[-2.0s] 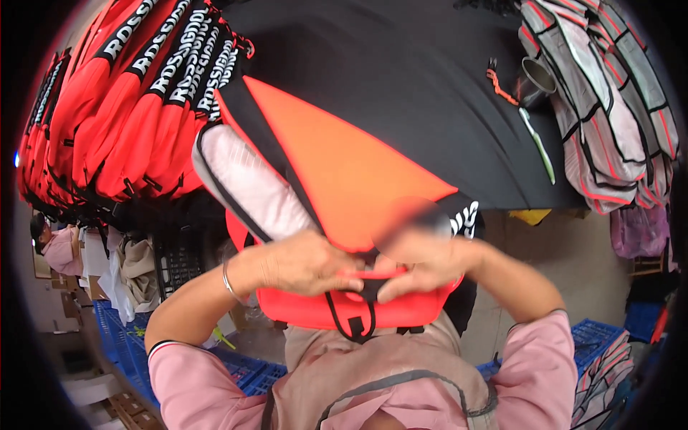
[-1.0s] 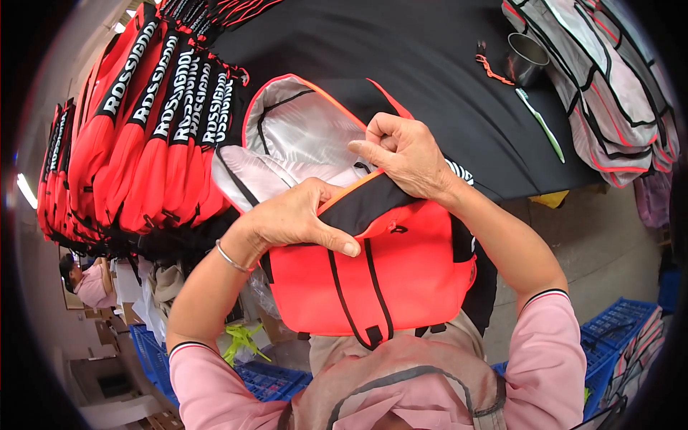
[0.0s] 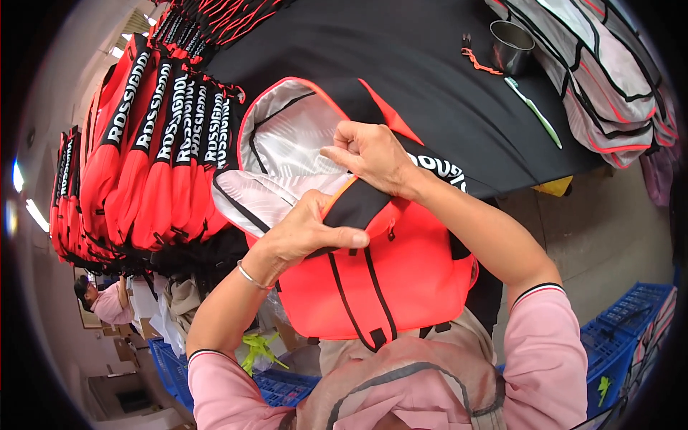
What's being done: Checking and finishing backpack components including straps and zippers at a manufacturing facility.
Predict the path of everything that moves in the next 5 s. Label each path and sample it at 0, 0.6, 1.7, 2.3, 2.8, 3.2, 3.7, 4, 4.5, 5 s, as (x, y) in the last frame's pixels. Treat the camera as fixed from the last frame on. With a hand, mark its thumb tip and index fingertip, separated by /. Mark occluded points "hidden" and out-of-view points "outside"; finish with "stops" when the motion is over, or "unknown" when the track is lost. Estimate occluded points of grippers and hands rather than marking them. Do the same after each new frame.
red and black backpack: (355, 231) (342, 226) (273, 276) (297, 267) (305, 260) (320, 251) (306, 255) (302, 256) (340, 231) (388, 195)
left hand: (368, 241)/(368, 226) (251, 149)/(248, 133) (215, 197)/(240, 240) (229, 208)/(258, 204) (247, 226)/(275, 190) (289, 247)/(288, 196) (278, 211)/(239, 162) (265, 224)/(243, 156) (257, 190)/(252, 187) (296, 144)/(285, 121)
right hand: (327, 154)/(348, 153) (387, 108)/(399, 121) (248, 244)/(253, 223) (243, 162)/(291, 161) (243, 158)/(299, 143) (251, 145)/(294, 135) (268, 203)/(251, 172) (260, 203)/(271, 182) (391, 81)/(388, 60) (411, 82)/(402, 59)

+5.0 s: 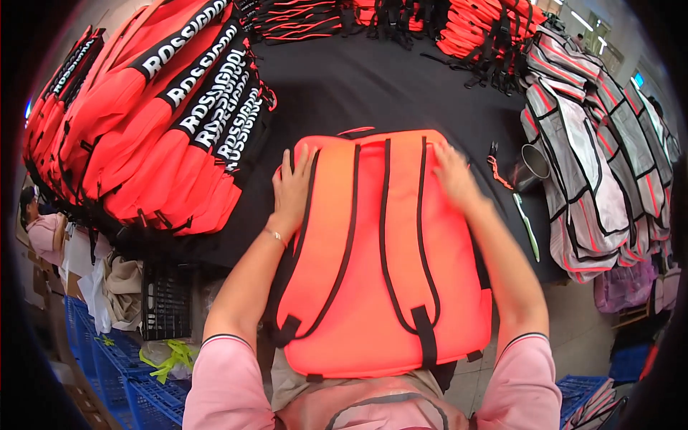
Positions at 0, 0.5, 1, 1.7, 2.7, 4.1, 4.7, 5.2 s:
red and black backpack: (376, 258) (366, 260) (359, 257) (379, 245) (369, 289) (378, 292) stops
black thread snips with orange cord: (492, 156) (492, 156) (492, 156) (477, 152) (469, 215) (462, 220) (442, 229) (442, 189)
left hand: (304, 177)/(304, 150) (299, 159)/(302, 143) (332, 137)/(309, 120) (326, 117)/(330, 102) (411, 260)/(417, 231) (420, 243)/(418, 243) (423, 243)/(417, 243) (462, 339)/(461, 330)
right hand: (432, 164)/(433, 141) (393, 151)/(384, 135) (387, 134)/(397, 117) (475, 163)/(478, 153) (452, 211)/(466, 205) (461, 226)/(467, 212) (445, 233)/(452, 223) (431, 188)/(444, 178)

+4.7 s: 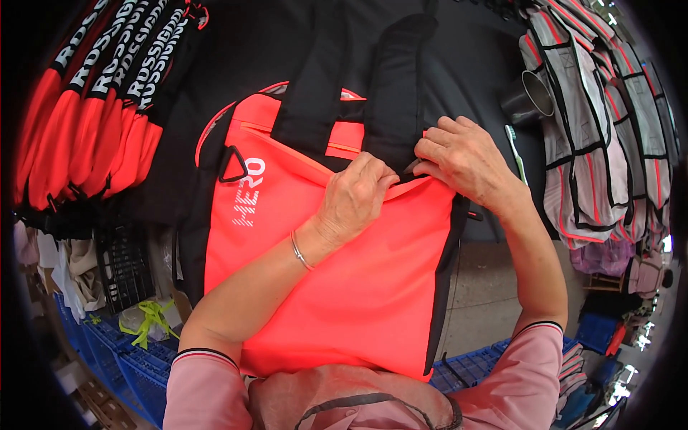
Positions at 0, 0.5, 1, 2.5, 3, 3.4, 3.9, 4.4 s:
black thread snips with orange cord: (417, 164) (420, 107) (438, 130) (384, 164) (379, 167) (419, 94) (392, 133) (377, 138)
left hand: (390, 178)/(383, 178) (433, 309)/(432, 298) (369, 168)/(352, 152) (353, 166)/(351, 163) (358, 168)/(353, 162) (420, 306)/(409, 294) (293, 168)/(285, 163) (317, 150)/(315, 146)
right hand: (421, 169)/(432, 156) (406, 106)/(424, 94) (420, 116)/(432, 113) (391, 169)/(403, 158) (386, 168)/(396, 158) (397, 104)/(421, 89) (385, 118)/(398, 117) (373, 131)/(389, 118)

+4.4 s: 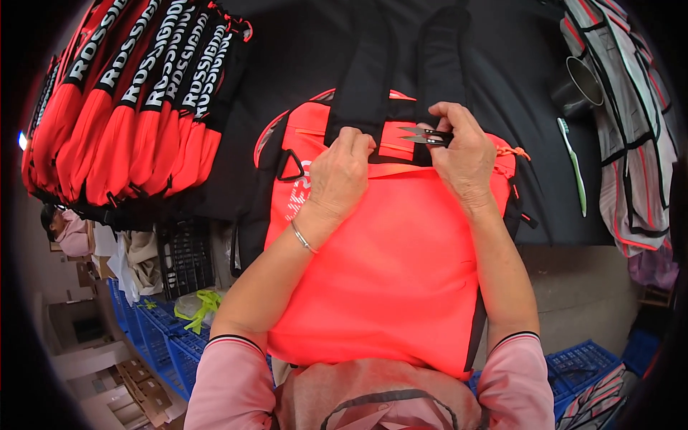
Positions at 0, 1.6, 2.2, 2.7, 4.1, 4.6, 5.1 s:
red and black backpack: (382, 242) (377, 243) (374, 236) (370, 245) (356, 269) (350, 266) (361, 265)
black thread snips with orange cord: (427, 135) (383, 152) (404, 127) (373, 212) (329, 216) (364, 184) (354, 195)
left hand: (370, 149)/(368, 145) (357, 148)/(355, 145) (327, 175)/(319, 171) (309, 149)/(310, 93) (288, 183)/(295, 169) (295, 190)/(292, 183) (299, 193)/(311, 171)
right hand: (424, 129)/(437, 115) (383, 154)/(397, 146) (382, 138)/(412, 120) (391, 197)/(384, 192) (328, 179)/(322, 179) (354, 200)/(370, 167) (355, 200)/(364, 184)

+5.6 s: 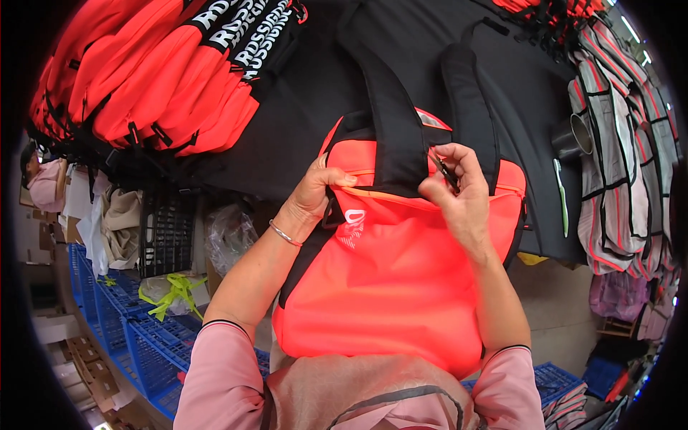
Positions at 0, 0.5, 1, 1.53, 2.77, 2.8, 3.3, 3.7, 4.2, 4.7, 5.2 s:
red and black backpack: (398, 256) (394, 256) (391, 258) (396, 251) (384, 247) (385, 247) (373, 251) (368, 262) (370, 253) (368, 246) (388, 237)
black thread snips with orange cord: (445, 172) (381, 205) (402, 198) (422, 211) (397, 156) (397, 156) (395, 126) (393, 121) (381, 135) (385, 132) (379, 163)
left hand: (340, 179)/(353, 161) (352, 179)/(356, 169) (357, 182)/(366, 165) (356, 147)/(352, 123) (321, 232)/(304, 197) (320, 232)/(304, 198) (307, 303)/(299, 260) (319, 303)/(295, 268) (299, 197)/(292, 178) (292, 184)/(300, 173) (276, 185)/(278, 171)
right hand: (417, 178)/(434, 159) (386, 202)/(373, 186) (378, 202)/(383, 188) (414, 200)/(413, 191) (377, 156)/(381, 171) (376, 157)/(381, 172) (377, 133)/(375, 139) (374, 127)/(378, 139) (367, 136)/(369, 151) (367, 132)/(375, 147) (370, 166)/(374, 147)

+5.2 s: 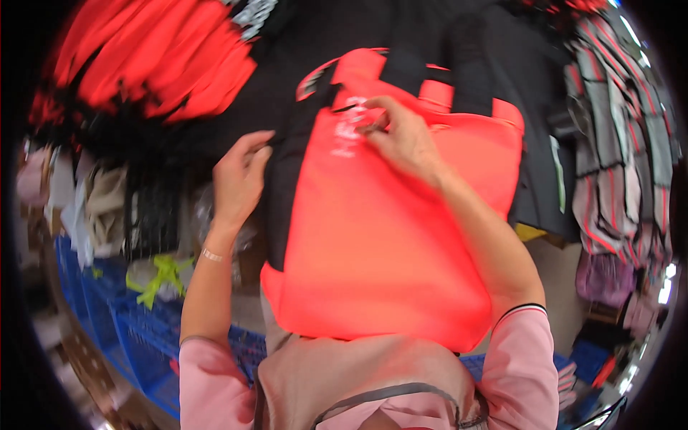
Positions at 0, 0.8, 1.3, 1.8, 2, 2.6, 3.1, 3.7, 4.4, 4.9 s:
red and black backpack: (387, 204) (387, 189) (387, 180) (395, 195) (405, 203) (400, 198) (399, 196) (407, 199) (399, 197) (387, 202)
black thread snips with orange cord: (376, 127) (514, 135) (474, 40) (462, 167) (532, 147) (472, 199) (453, 219) (459, 205) (473, 211) (434, 231)
left hand: (266, 150)/(269, 136) (443, 172)/(447, 129) (442, 143)/(435, 114) outside (484, 169)/(478, 139) (421, 217)/(423, 198) (422, 222)/(431, 204) (401, 241)/(410, 215) (377, 206)/(409, 193) (347, 219)/(393, 229)
right hand: (367, 129)/(371, 111) (504, 121)/(504, 122) (459, 43)/(461, 52) (442, 157)/(446, 138) (513, 131)/(515, 127) (480, 202)/(466, 197) (452, 224)/(460, 217) (457, 209)/(459, 201) (443, 224)/(447, 223) (408, 224)/(416, 223)

